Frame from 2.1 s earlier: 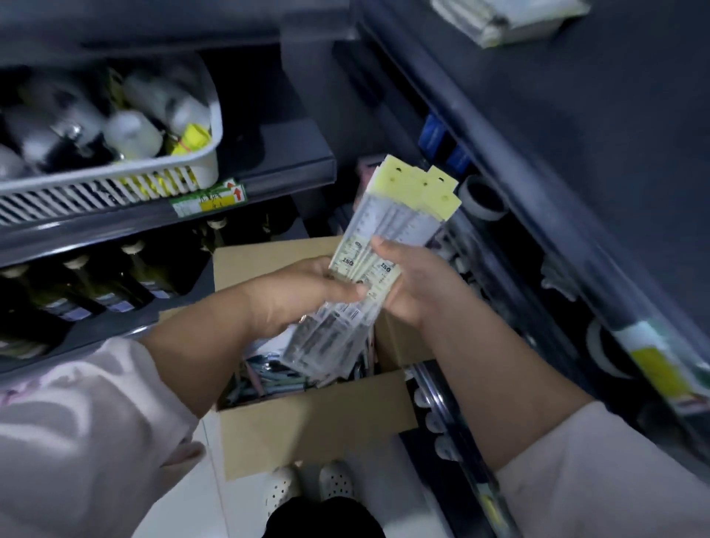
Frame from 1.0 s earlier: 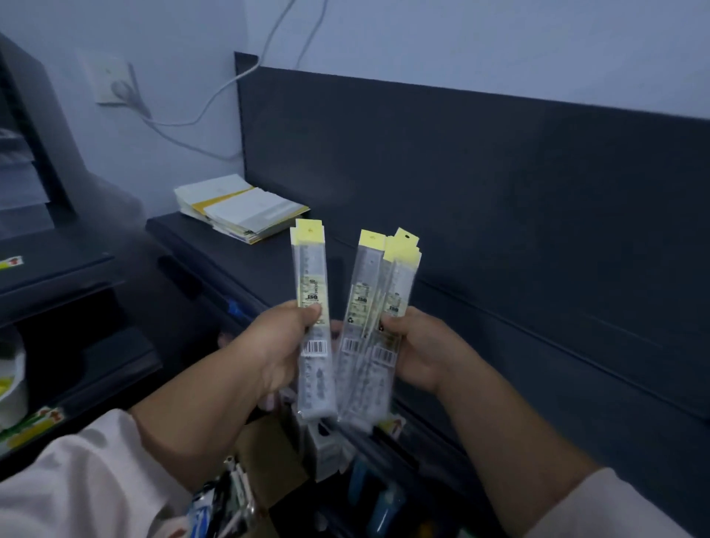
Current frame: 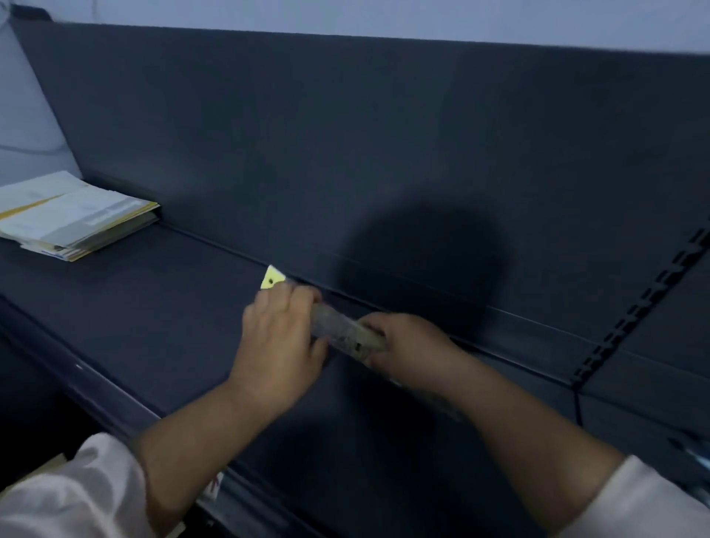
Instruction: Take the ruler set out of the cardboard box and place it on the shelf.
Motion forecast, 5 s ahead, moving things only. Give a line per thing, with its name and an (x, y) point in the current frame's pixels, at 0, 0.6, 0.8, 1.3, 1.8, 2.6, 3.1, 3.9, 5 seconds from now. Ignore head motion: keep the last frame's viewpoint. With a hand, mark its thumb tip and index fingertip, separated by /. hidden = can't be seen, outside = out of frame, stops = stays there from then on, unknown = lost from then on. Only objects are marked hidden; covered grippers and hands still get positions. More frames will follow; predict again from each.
bunch of clear rulers in yellow-tabbed sleeves: (346, 335) (360, 376) (359, 373) (364, 349) (367, 350) (388, 341) (394, 338) (391, 347) (334, 306)
left hand: (324, 340)/(316, 303) (355, 375)/(352, 348) (350, 381)/(354, 340) (362, 349)/(364, 324) (368, 371)/(368, 315) (365, 338)/(377, 317) (399, 353)/(390, 305) (388, 365)/(385, 313) (375, 315)/(383, 315)
right hand: (365, 358)/(351, 329) (424, 403)/(423, 373) (418, 391)/(432, 345) (427, 381)/(423, 350) (413, 379)/(423, 334) (447, 364)/(442, 338) (437, 367)/(452, 326) (426, 388)/(453, 341) (387, 352)/(387, 333)

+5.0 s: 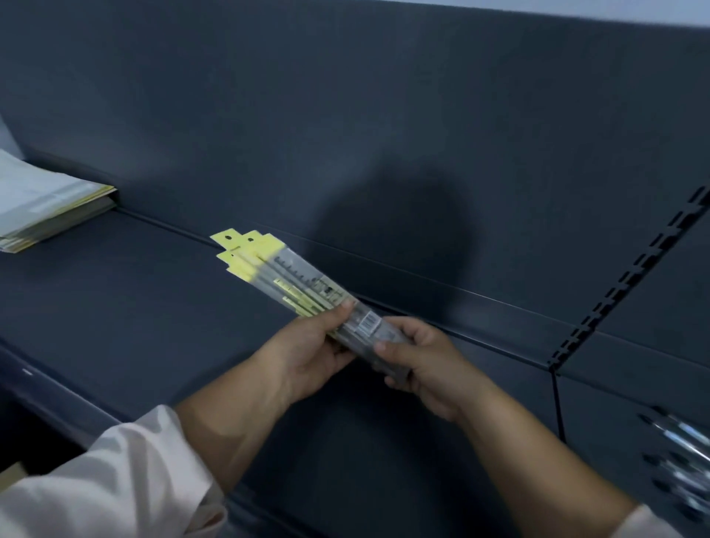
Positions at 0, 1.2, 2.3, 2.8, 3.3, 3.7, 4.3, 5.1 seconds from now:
bunch of clear rulers in yellow-tabbed sleeves: (313, 297) (326, 302) (295, 316) (311, 318) (332, 315) (338, 308) (318, 313) (313, 322)
left hand: (357, 306)/(364, 304) (354, 314)/(353, 309) (324, 325)/(330, 320) (333, 332)/(342, 318) (347, 332)/(354, 322) (345, 331)/(350, 320) (323, 337)/(322, 329) (327, 333)/(329, 328)
right hand: (370, 344)/(368, 323) (395, 314)/(397, 324) (420, 330)/(409, 326) (395, 332)/(392, 315) (364, 352)/(375, 337) (366, 341)/(362, 330) (370, 344)/(367, 324) (346, 344)/(364, 332)

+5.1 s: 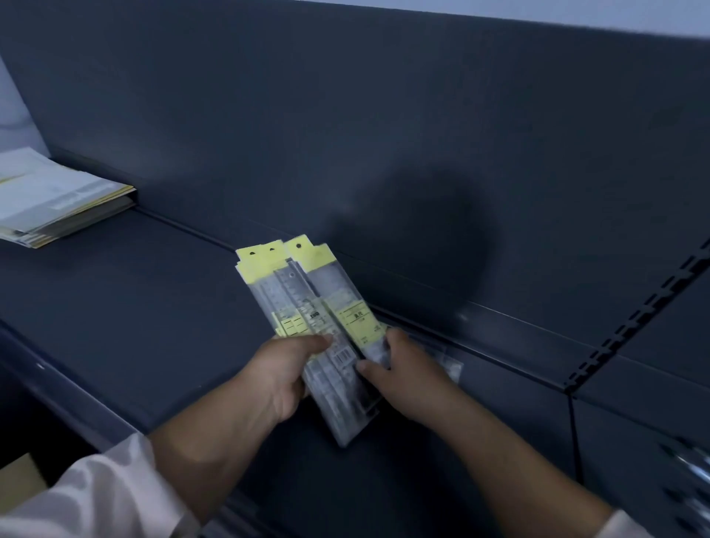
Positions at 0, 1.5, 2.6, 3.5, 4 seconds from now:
bunch of clear rulers in yellow-tabbed sleeves: (322, 331) (312, 332) (306, 344) (317, 332) (335, 352)
left hand: (335, 343)/(337, 337) (327, 348)/(330, 335) (298, 355)/(301, 344) (315, 352)/(325, 333) (332, 393)/(306, 411)
right hand: (354, 355)/(373, 343) (340, 367)/(349, 354) (363, 350)/(362, 344) (337, 361)/(330, 350) (361, 349)/(365, 335)

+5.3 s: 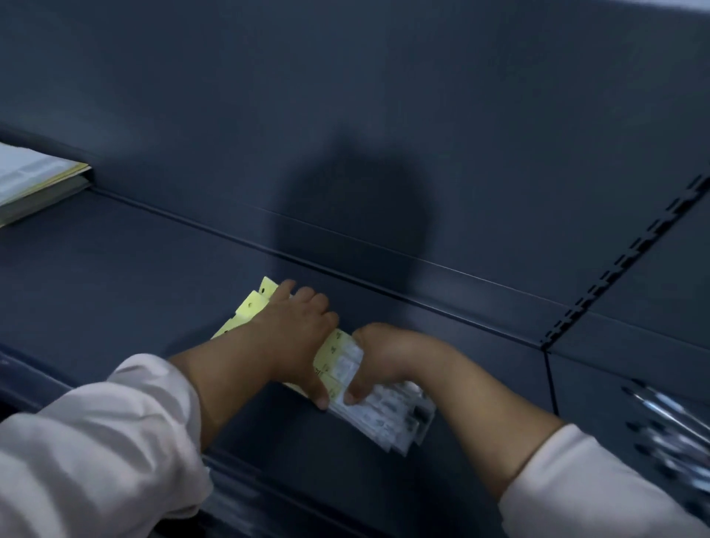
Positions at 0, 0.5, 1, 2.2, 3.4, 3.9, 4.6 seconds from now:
bunch of clear rulers in yellow-tabbed sleeves: (328, 364) (307, 355) (312, 362) (325, 362) (356, 336) (391, 307) (392, 334)
left hand: (332, 406)/(335, 321) (323, 377)/(328, 328) (320, 368)/(323, 329) (322, 356)/(329, 324) (338, 334)/(361, 315) (392, 319)/(386, 276) (388, 356)/(386, 307)
right hand: (345, 404)/(346, 368) (344, 378)/(351, 357) (363, 392)/(375, 354) (394, 391)/(406, 358) (417, 362)/(413, 334) (430, 337)/(438, 299) (417, 378)/(433, 328)

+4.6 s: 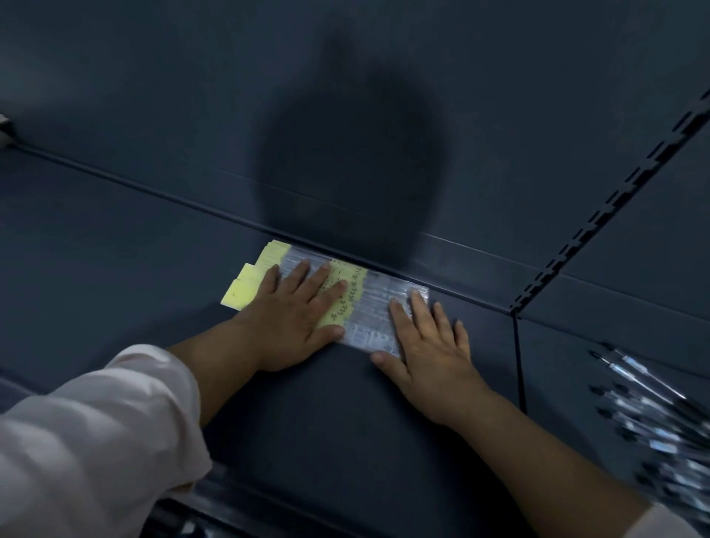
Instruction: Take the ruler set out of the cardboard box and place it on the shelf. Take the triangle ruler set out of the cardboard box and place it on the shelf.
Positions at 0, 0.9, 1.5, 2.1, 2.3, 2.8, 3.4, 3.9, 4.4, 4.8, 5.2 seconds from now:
bunch of clear rulers in yellow-tabbed sleeves: (338, 302) (316, 277) stops
left hand: (344, 326)/(345, 273) outside outside outside outside outside outside outside outside unknown
right hand: (374, 348)/(395, 294) outside outside outside outside outside outside outside outside outside outside

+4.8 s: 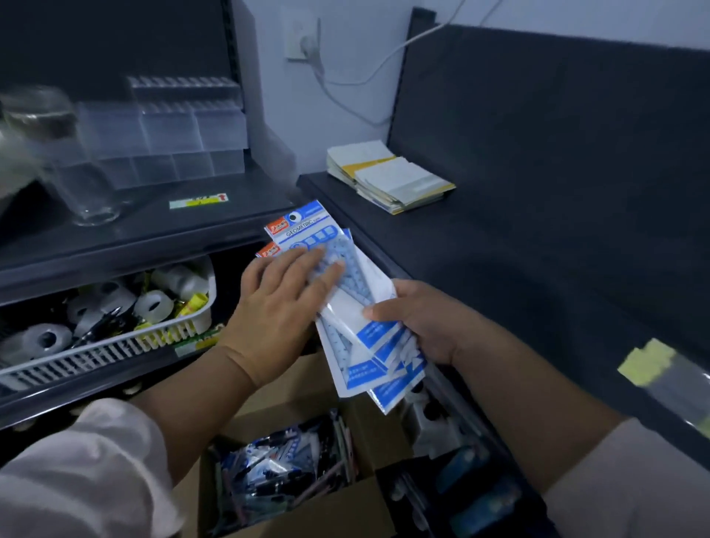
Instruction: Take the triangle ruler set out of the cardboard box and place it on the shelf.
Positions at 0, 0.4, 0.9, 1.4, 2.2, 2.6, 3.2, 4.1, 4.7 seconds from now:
bunch of blue-and-white triangle ruler packs: (346, 300) (482, 263) (547, 260) (512, 287) (539, 290) (539, 295) (547, 272) (552, 265) (553, 254)
left hand: (320, 308)/(329, 261) (500, 268)/(498, 274) (565, 273)/(561, 262) (494, 288)/(457, 238) (502, 289)/(498, 277) (483, 292)/(493, 273) (484, 256)/(492, 249) (552, 288)/(542, 264) (523, 274)/(505, 249)
right hand: (364, 314)/(357, 302) (497, 279)/(491, 265) (565, 276)/(553, 273) (549, 303)/(544, 288) (572, 312)/(580, 294) (570, 316)/(578, 293) (566, 299)/(570, 290) (572, 285)/(569, 270) (536, 278)/(536, 257)

